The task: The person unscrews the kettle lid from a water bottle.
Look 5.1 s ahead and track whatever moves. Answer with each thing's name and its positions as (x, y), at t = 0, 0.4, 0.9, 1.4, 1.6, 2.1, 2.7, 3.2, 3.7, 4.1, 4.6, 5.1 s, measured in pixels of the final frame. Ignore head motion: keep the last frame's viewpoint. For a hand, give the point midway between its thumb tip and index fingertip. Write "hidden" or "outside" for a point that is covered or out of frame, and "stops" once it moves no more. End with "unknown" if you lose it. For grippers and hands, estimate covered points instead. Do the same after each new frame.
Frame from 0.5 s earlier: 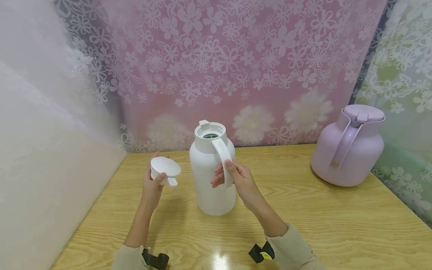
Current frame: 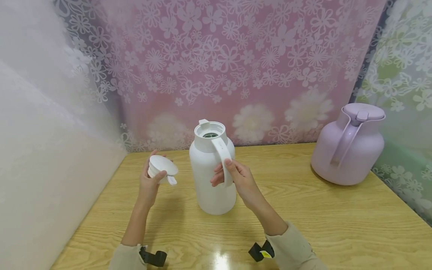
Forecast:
white kettle lid: (163, 167) (164, 170) (172, 176) (176, 181) (177, 184) (177, 188) (177, 189) (177, 189) (176, 189) stops
left hand: (167, 160) (173, 163) (182, 173) (185, 179) (186, 182) (185, 188) (187, 189) (187, 189) (190, 185) (187, 178) (184, 157) (217, 144)
right hand: (225, 166) (226, 165) (225, 165) (225, 165) (225, 165) (225, 165) (225, 165) (226, 166) (225, 165) (231, 162) (265, 157) (317, 151)

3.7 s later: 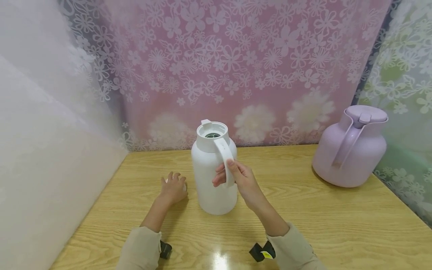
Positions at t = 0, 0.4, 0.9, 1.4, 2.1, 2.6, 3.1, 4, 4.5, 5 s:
left hand: (191, 185) (188, 178) (186, 157) (220, 145) (304, 144) (320, 136) (330, 146) (331, 143) (333, 143) (329, 144)
right hand: (227, 165) (233, 163) (267, 158) (319, 152) (397, 144) (391, 146) (384, 149) (374, 149) stops

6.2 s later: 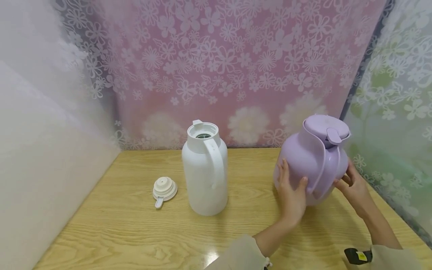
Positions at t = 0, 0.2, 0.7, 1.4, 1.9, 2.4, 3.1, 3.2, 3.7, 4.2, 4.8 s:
purple kettle: (312, 166) (308, 169) (301, 173) (298, 173) stops
purple kettle lid: (327, 127) (321, 131) (311, 135) (310, 136) (310, 136) (310, 136) (310, 136) (310, 136) (310, 136) (310, 136) (314, 138)
left hand: (298, 167) (295, 171) (290, 177) (290, 178) (290, 178) (293, 166) (292, 165) (292, 165) (292, 165) (291, 162) (332, 138)
right hand: (340, 166) (335, 168) (328, 172) (327, 170) (329, 171) (331, 171) (336, 168) (337, 167) (322, 166) stops

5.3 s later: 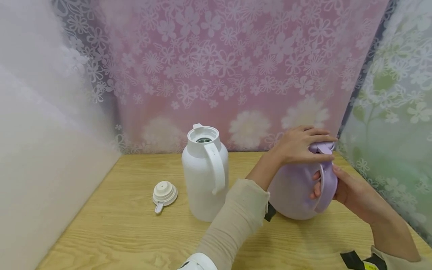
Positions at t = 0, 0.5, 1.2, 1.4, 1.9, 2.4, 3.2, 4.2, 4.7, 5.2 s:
left hand: (337, 149) (337, 149) (338, 148) (340, 147) (345, 143) (344, 141) (340, 137) (337, 140) (338, 137) (340, 134)

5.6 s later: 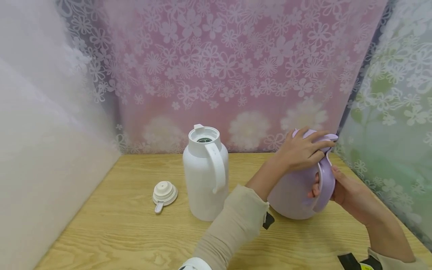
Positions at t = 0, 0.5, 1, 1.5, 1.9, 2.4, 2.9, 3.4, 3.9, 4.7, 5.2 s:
left hand: (334, 147) (337, 145) (337, 143) (333, 138) (329, 144) (334, 143) (336, 141) (331, 139) (327, 143) (334, 142) (328, 142)

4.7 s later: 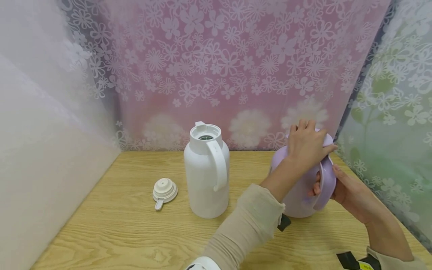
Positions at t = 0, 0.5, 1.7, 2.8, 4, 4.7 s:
left hand: (335, 141) (330, 141) (336, 140) (328, 139) (326, 136) unknown

